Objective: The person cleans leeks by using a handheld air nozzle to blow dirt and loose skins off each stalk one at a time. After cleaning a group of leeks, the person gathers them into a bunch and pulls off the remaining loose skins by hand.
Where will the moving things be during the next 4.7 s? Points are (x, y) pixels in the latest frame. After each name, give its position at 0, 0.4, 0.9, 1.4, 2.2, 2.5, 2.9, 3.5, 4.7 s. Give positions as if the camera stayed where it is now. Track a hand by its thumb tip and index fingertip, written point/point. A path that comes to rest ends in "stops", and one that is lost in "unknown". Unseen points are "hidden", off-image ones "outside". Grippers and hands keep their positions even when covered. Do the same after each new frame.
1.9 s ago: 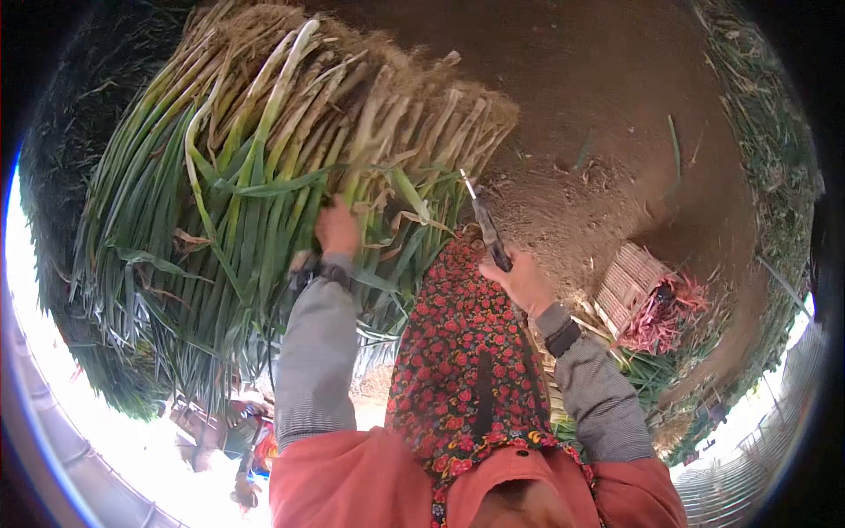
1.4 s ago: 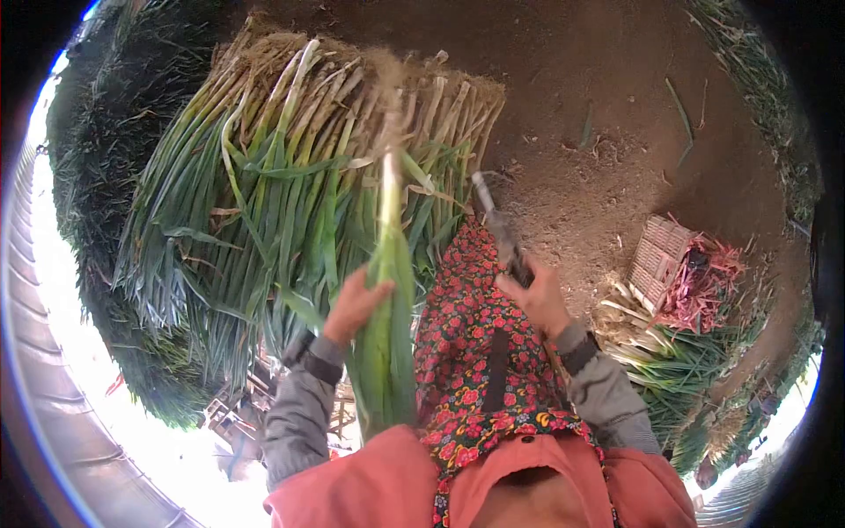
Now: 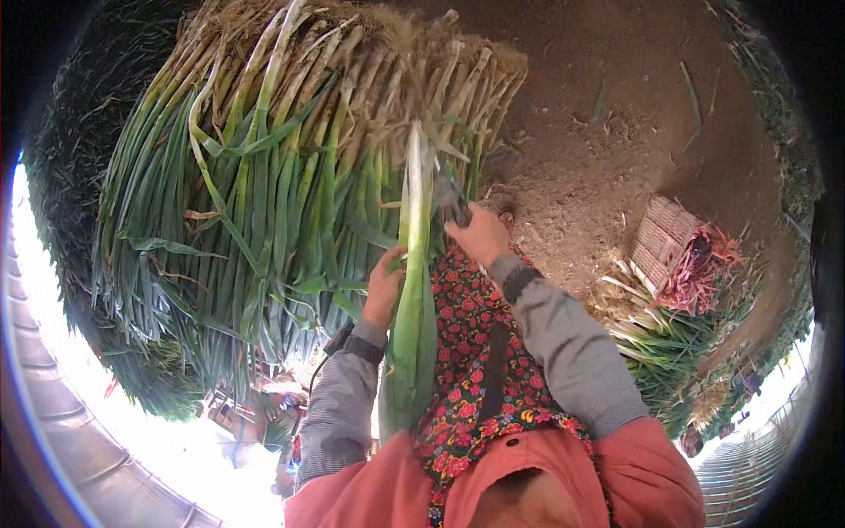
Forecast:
handheld air nozzle: (450, 195) (448, 179) (509, 205) (496, 229) (435, 258) (447, 266) (443, 252) (418, 203) (420, 210)
thick leek: (416, 264) (405, 250) (439, 240) (407, 208) (414, 221) stops
leek: hidden hidden hidden hidden (374, 204) (385, 221) (388, 228) (369, 231) (398, 182)
left hand: (404, 268)/(403, 247) (406, 261)/(395, 252) (458, 254)/(442, 243) (418, 214)/(409, 209) (390, 223)/(372, 212) (398, 238)/(384, 232) (397, 244)/(387, 241) (381, 246)/(367, 249) (348, 175)/(327, 159)
right hand: (448, 231)/(465, 219) (443, 214)/(459, 206) (503, 257)/(517, 231) (496, 270)/(508, 249) (446, 283)/(456, 260) (453, 298)/(464, 273) (446, 275)/(461, 260) (427, 236)/(443, 220) (426, 246)/(440, 217)

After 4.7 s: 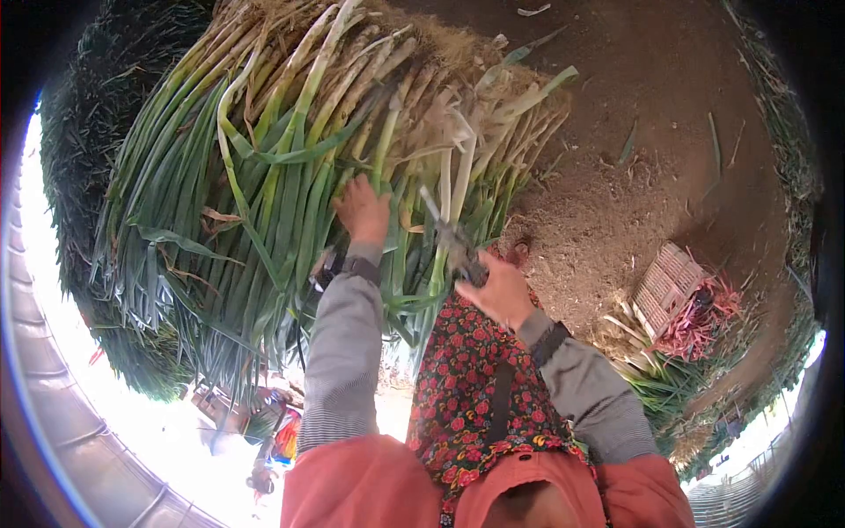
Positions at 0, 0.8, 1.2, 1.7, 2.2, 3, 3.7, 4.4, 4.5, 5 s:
handheld air nozzle: (457, 247) (452, 246) (457, 233) (454, 278) (457, 239) (464, 230) (459, 323) (451, 253) (455, 296) (436, 253)
leek: (374, 185) (401, 244) (418, 285) (412, 307) (408, 316) (421, 267) (421, 267) hidden hidden hidden
leek: hidden hidden hidden hidden hidden (341, 182) (390, 252) (415, 299) (409, 302) (409, 327)
left hand: (383, 196)/(363, 176) (407, 263)/(399, 263) (418, 304)/(408, 308) (411, 324)/(412, 313) (408, 334)/(417, 327) (349, 197)/(341, 182) (393, 261)/(382, 258) (419, 305)/(416, 293) (418, 309)/(418, 299) (415, 338)/(419, 334)
right hand: (460, 285)/(475, 256) (453, 282)/(470, 262) (458, 266)/(474, 246) (460, 303)/(476, 281) (460, 273)/(477, 254) (465, 276)/(476, 256) (469, 356)/(480, 328) (458, 285)/(472, 267) (462, 329)/(475, 304) (446, 285)/(461, 265)

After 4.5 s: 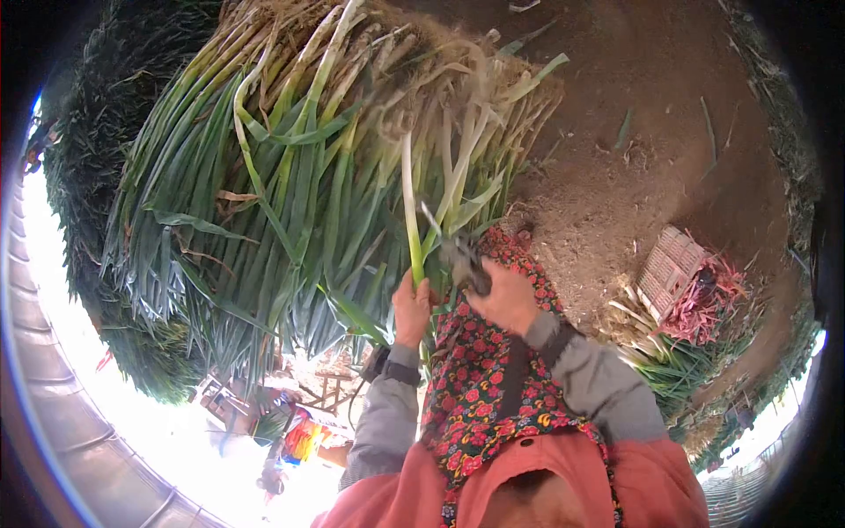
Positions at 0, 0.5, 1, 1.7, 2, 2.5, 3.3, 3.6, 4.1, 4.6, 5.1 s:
handheld air nozzle: (461, 261) (441, 226) (473, 217) (462, 218) (457, 235) (452, 225) (507, 239) (468, 201) (453, 268) (447, 210) (428, 214)
leek: (417, 271) (418, 298) (428, 303) (424, 309) (421, 308) (416, 311) (436, 219) (434, 221) hidden hidden hidden
leek: hidden hidden hidden hidden hidden hidden hidden (342, 173) (406, 217) (417, 268) (416, 293)
left hand: (426, 280)/(425, 272) (424, 309)/(428, 307) (434, 313)/(439, 307) (431, 321)/(434, 310) (426, 320)/(431, 311) (419, 323)/(427, 314) (435, 225)/(430, 210) (350, 188)/(336, 174) (415, 225)/(406, 213) (423, 273)/(416, 265) (422, 304)/(422, 297)
right hand: (469, 292)/(480, 269) (451, 255)/(465, 237) (473, 245)/(490, 229) (465, 248)/(482, 238) (464, 258)/(479, 246) (457, 255)/(473, 242) (503, 272)/(521, 239) (465, 240)/(475, 217) (461, 291)/(471, 261) (455, 250)/(468, 227) (436, 245)/(451, 226)

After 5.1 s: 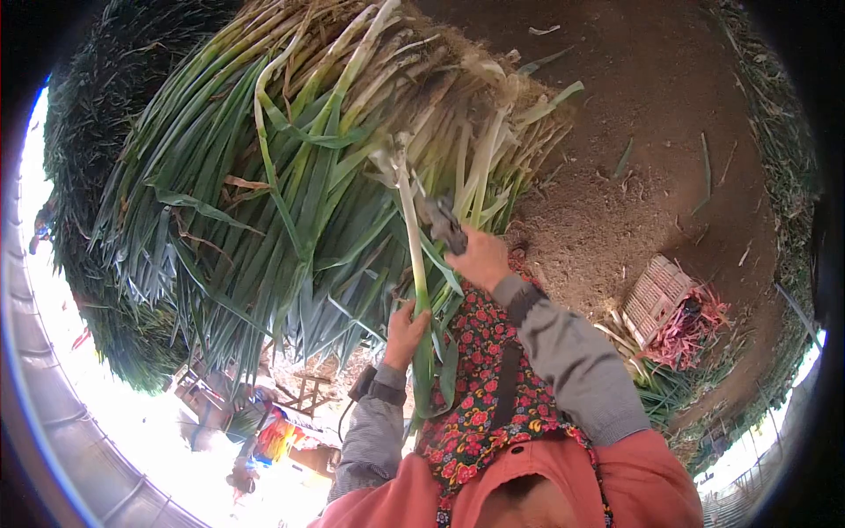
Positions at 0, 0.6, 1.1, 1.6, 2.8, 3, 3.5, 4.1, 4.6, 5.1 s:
handheld air nozzle: (442, 223) (424, 215) (504, 269) (485, 218) (462, 306) (452, 236) (460, 222) (468, 248) (472, 224) (488, 235)
leek: (422, 301) (416, 301) (456, 289) (468, 223) (468, 223) (468, 223) hidden hidden hidden hidden
white-stalked leek: (335, 99) (335, 99) (335, 99) (335, 99) (411, 259) (423, 267) (423, 296) (423, 306) (426, 310) (431, 294)
left hand: (426, 312)/(425, 305) (423, 316)/(422, 308) (458, 304)/(451, 277) (356, 187)/(348, 171) (420, 287)/(404, 265) (427, 289)/(415, 265) (431, 321)/(417, 297) (435, 328)/(424, 304) (434, 332)/(424, 308) (434, 327)/(423, 297)
right hand: (448, 254)/(462, 237) (432, 250)/(447, 224) (499, 298)/(507, 272) (480, 260)/(491, 237) (473, 329)/(481, 306) (460, 272)/(471, 252) (464, 254)/(477, 236) (474, 274)/(488, 258) (474, 254)/(491, 239) (485, 265)/(503, 238)

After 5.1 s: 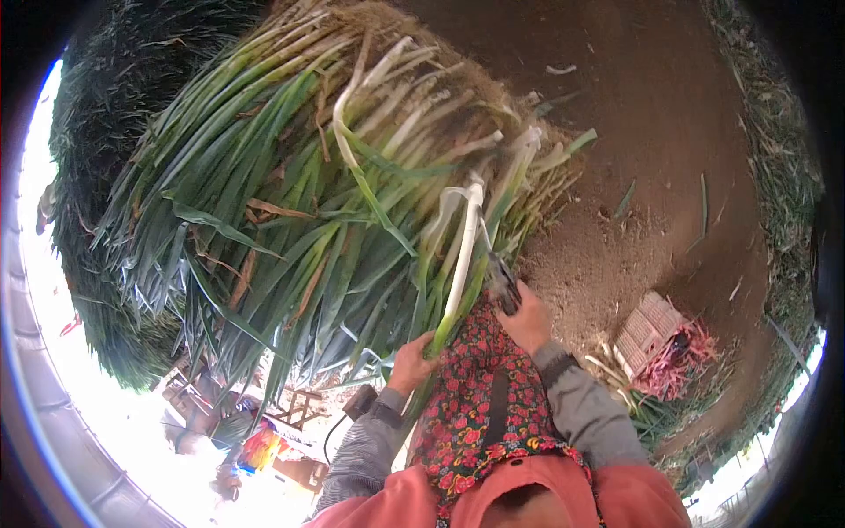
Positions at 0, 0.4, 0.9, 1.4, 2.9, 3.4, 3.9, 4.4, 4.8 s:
handheld air nozzle: (500, 281) (488, 277) (475, 297) (486, 321) (508, 283) (472, 251) (462, 292) (473, 315) (464, 271)
white-stalked leek: (442, 330) (449, 277) hidden hidden hidden hidden hidden hidden hidden
thin curved leek: (358, 172) (356, 164) (413, 249) (441, 290) (444, 316) (414, 247) stops
leek: hidden hidden hidden hidden hidden (361, 205) (400, 246) (424, 290) (430, 306)
left hand: (443, 361)/(434, 332) (362, 156)/(341, 148) (422, 253)/(412, 241) (446, 290)/(438, 277) (440, 324)/(440, 305) (356, 212)/(352, 197) (395, 251)/(386, 246) (427, 298)/(413, 296) (432, 317)/(420, 316)
right hand: (496, 308)/(514, 284) (489, 310)/(502, 280) (481, 335)/(492, 300) (490, 351)/(502, 322) (501, 313)/(522, 286) (474, 291)/(485, 265) (470, 331)/(477, 306) (478, 345)/(487, 318) (472, 301)/(483, 278)

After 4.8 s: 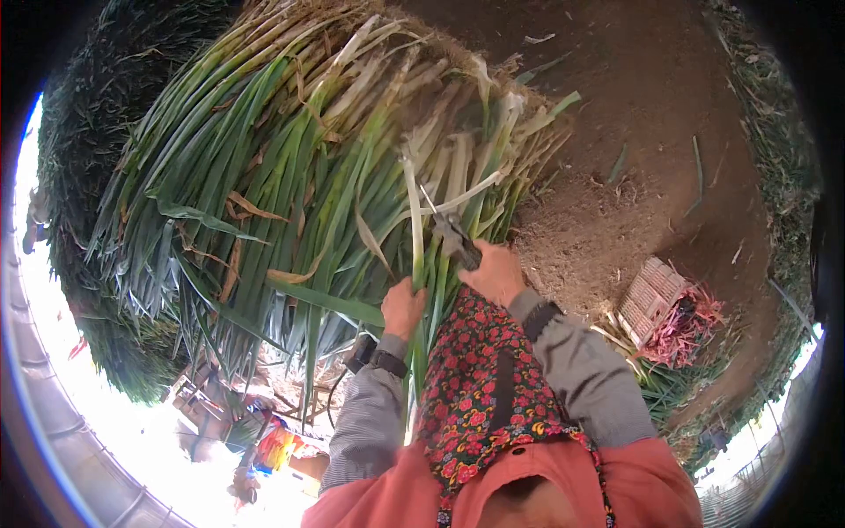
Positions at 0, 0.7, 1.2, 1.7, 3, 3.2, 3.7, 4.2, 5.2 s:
handheld air nozzle: (452, 239) (444, 229) (507, 258) (505, 204) (466, 298) (439, 220) (438, 208) (446, 248) (441, 221)
leek: (419, 277) (425, 284) (452, 279) (451, 212) (451, 212) (451, 212) (451, 212) (451, 212) hidden
leafy leek: hidden hidden hidden (357, 164) (404, 236) (414, 263) (420, 293) (426, 317) (418, 246)
left hand: (424, 291)/(412, 292) (430, 303)/(418, 300) (450, 301)/(442, 293) (354, 171)/(345, 157) (405, 243)/(392, 225) (410, 264)/(415, 260) (416, 298)/(422, 297) (421, 308)/(428, 303) (304, 139)/(296, 125)
right hand: (463, 269)/(473, 245) (452, 258)/(463, 239) (506, 288)/(518, 269) (500, 235)/(518, 216) (476, 323)/(481, 293) (451, 252)/(462, 227) (445, 241)/(459, 216) (458, 275)/(469, 249) (456, 254)/(464, 224)

